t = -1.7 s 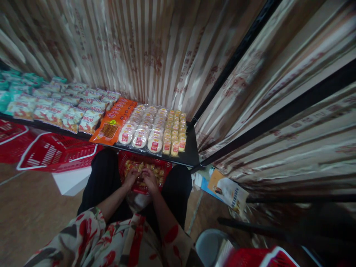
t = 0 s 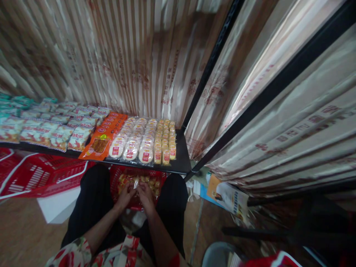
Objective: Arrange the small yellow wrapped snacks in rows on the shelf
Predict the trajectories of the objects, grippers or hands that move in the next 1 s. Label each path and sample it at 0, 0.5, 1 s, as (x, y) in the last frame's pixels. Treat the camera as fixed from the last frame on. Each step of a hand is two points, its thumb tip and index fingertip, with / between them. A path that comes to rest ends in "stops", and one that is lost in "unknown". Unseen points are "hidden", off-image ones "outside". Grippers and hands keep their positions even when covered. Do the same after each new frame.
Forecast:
small yellow wrapped snack: (135, 185) (140, 177) (152, 175)
left hand: (136, 189)/(135, 186) (138, 188)/(138, 183) (148, 180)/(149, 176)
right hand: (137, 186)/(138, 184) (140, 181)/(141, 179) (154, 176)/(153, 172)

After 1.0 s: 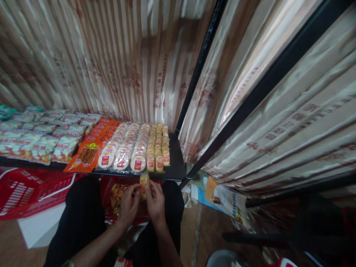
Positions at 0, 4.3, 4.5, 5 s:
small yellow wrapped snack: (144, 185) (173, 129) stops
left hand: (139, 191)/(141, 186) (173, 132)/(176, 131) (172, 132)/(174, 132) (173, 142)/(177, 141)
right hand: (146, 186)/(146, 181) (174, 137)/(172, 133) (176, 137)/(173, 133) (175, 140)/(173, 136)

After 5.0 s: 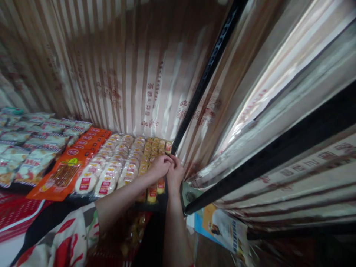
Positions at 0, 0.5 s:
left hand: (169, 164)/(174, 164) (151, 191)/(158, 193)
right hand: (172, 163)/(170, 156) (153, 190)/(151, 181)

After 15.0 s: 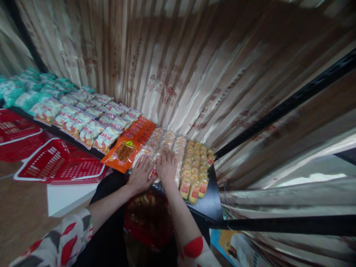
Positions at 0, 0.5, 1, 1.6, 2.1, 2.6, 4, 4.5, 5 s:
left hand: (156, 176)/(156, 162) (154, 175)/(155, 161) (154, 173)/(155, 161) (156, 165)/(155, 151) (166, 146)/(166, 140) (165, 145)/(165, 139) (169, 143)/(170, 138) stops
right hand: (160, 158)/(164, 152) (158, 158)/(162, 151) (162, 158)/(167, 152) (155, 145)/(159, 139) (170, 143)/(173, 139) (169, 143)/(172, 139) (172, 139)/(176, 136) (170, 141)/(174, 137) unknown

